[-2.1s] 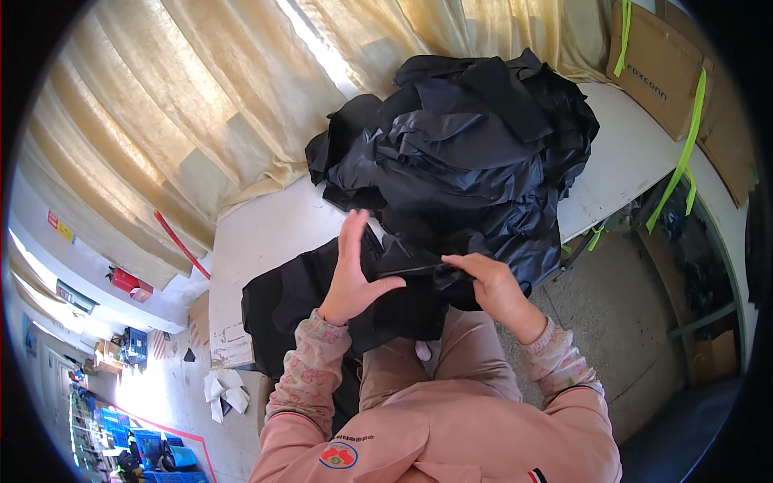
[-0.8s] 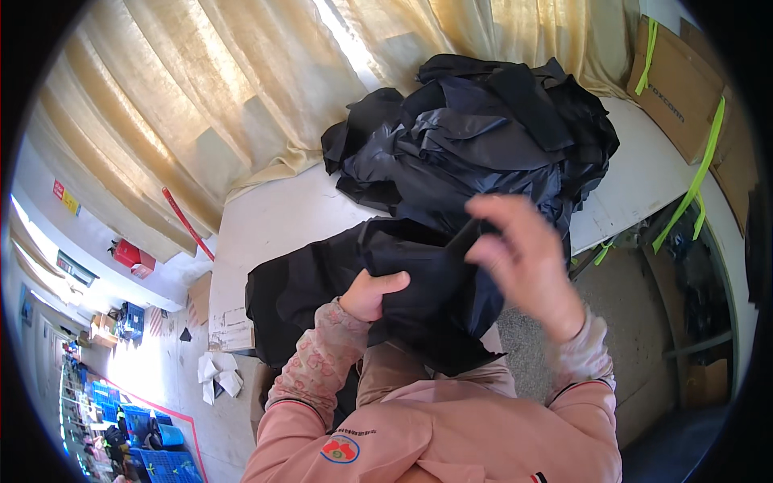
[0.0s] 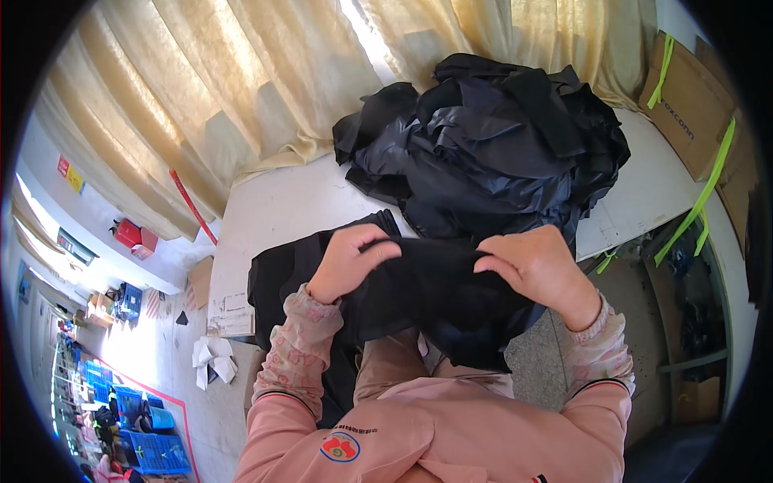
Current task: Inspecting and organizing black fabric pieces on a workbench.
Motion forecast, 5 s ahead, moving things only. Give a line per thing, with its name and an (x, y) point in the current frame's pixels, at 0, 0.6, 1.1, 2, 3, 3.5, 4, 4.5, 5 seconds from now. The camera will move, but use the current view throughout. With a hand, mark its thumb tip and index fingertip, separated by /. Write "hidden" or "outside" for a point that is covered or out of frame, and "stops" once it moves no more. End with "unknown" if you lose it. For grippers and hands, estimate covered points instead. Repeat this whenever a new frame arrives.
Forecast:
black fabric piece with mesh panel: (447, 290) (472, 183) (425, 239) (458, 240) (278, 217) (285, 250) (339, 228) (325, 281) (337, 275)
left hand: (388, 247)/(386, 248) (417, 295)/(438, 280) (448, 275)/(464, 263) (352, 242)/(362, 239) (286, 299)/(309, 276) (356, 319)/(369, 318) (266, 285)/(277, 276) (273, 296)/(259, 284) unknown
right hand: (480, 266)/(491, 250) (521, 90)/(501, 98) (479, 180)/(471, 179) (453, 167)/(430, 110) (212, 93)/(252, 65) (206, 103)/(242, 73) (270, 124)/(274, 89) (389, 276)/(398, 253) (471, 200)/(475, 190)

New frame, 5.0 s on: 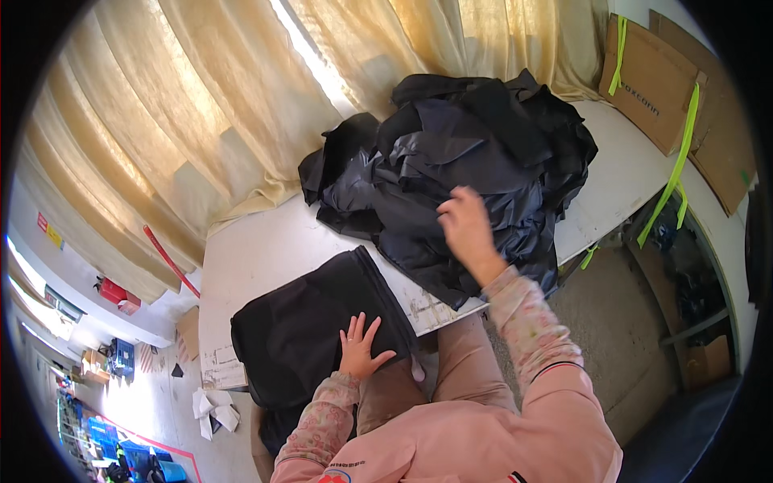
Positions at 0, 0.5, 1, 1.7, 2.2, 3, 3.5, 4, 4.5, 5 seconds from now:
black fabric piece with mesh panel: (453, 163) (455, 191) (432, 271) (431, 294) (378, 322) (404, 354) (409, 351) (426, 348) (378, 308) (377, 282)
right hand: (443, 226)/(445, 216) (462, 247)/(456, 233) (448, 303)/(454, 263) (425, 234)/(438, 189) (422, 296)/(420, 263) (407, 322)/(404, 296) (438, 316)/(445, 299) (462, 301)/(468, 286) (468, 130)/(460, 138) (432, 220)/(443, 213)

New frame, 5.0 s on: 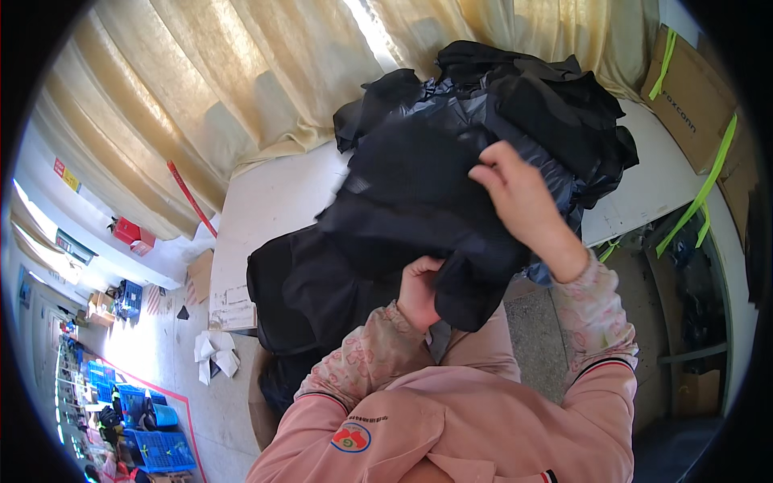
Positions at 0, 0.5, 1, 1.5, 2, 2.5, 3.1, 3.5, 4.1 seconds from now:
black fabric piece with mesh panel: (429, 211) (469, 199) (320, 282) (354, 224) (345, 266) (335, 270) stops
black fabric piece with mesh panel: (550, 127) (550, 127) (550, 127) (550, 127) (550, 127) (549, 130) (548, 142) (541, 193) (540, 199)
left hand: (429, 260)/(459, 248) (294, 225)/(310, 217) (379, 247)/(396, 244) (253, 271)/(261, 263) (333, 287)/(315, 261) unknown
right hand: (477, 171)/(488, 167) (541, 146)/(524, 139) (176, 146)/(220, 121) (332, 125)/(331, 98) (386, 251)/(398, 227) (526, 161)/(529, 155) (525, 144)/(529, 120) (497, 199)/(498, 182) (608, 193)/(612, 189)

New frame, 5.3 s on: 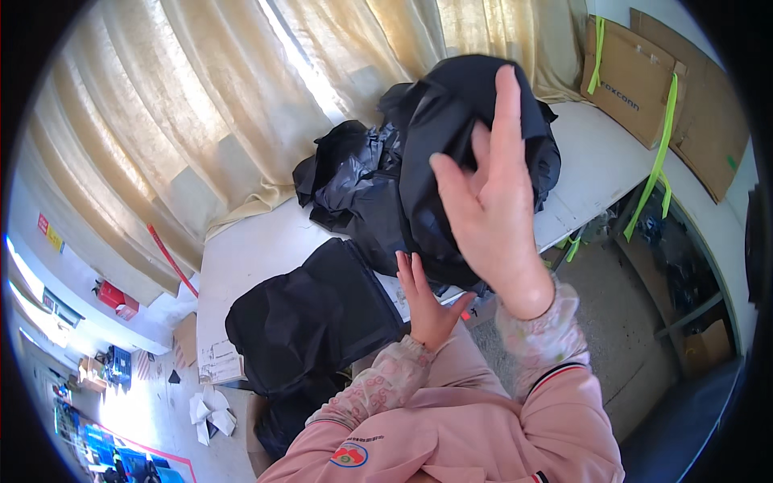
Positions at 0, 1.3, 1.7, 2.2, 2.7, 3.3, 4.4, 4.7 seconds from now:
black fabric piece with mesh panel: (447, 163) (409, 264) (424, 302) (384, 281) (393, 286) (395, 289) (402, 287) (397, 256)
left hand: (469, 294)/(413, 255) (409, 292)/(380, 244) (383, 293)/(418, 296) (373, 254)/(398, 248) (352, 249)/(368, 255) (368, 270)/(368, 271) (368, 281)/(402, 284) (315, 281)/(353, 278)
right hand: (455, 161)/(507, 79) (446, 234)/(428, 213) (452, 225)/(439, 216) (409, 274)/(406, 246) (436, 278)/(445, 255) (447, 269)/(457, 251) (444, 225)/(458, 219) (482, 185)/(492, 181)

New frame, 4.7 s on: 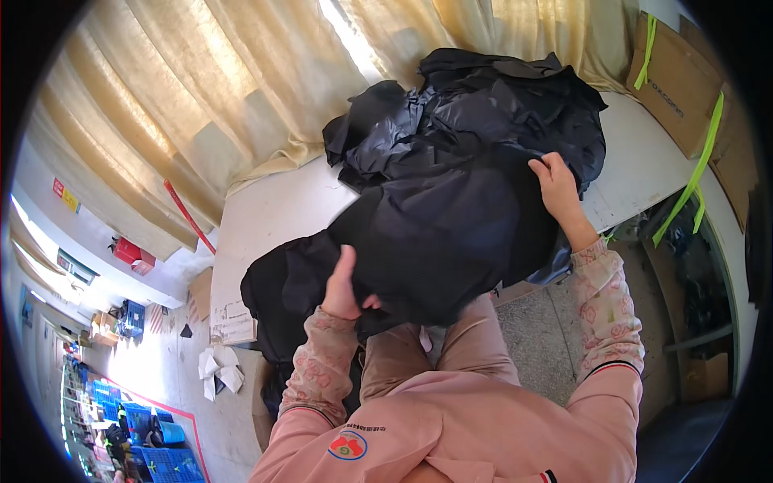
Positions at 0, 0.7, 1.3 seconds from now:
black fabric piece with mesh panel: (441, 235) (451, 198) (321, 266)
left hand: (341, 250)/(383, 250) (354, 232)/(366, 230) (395, 316)/(399, 326)
right hand: (529, 165)/(539, 163) (452, 109)/(432, 77) (224, 145)/(259, 101)

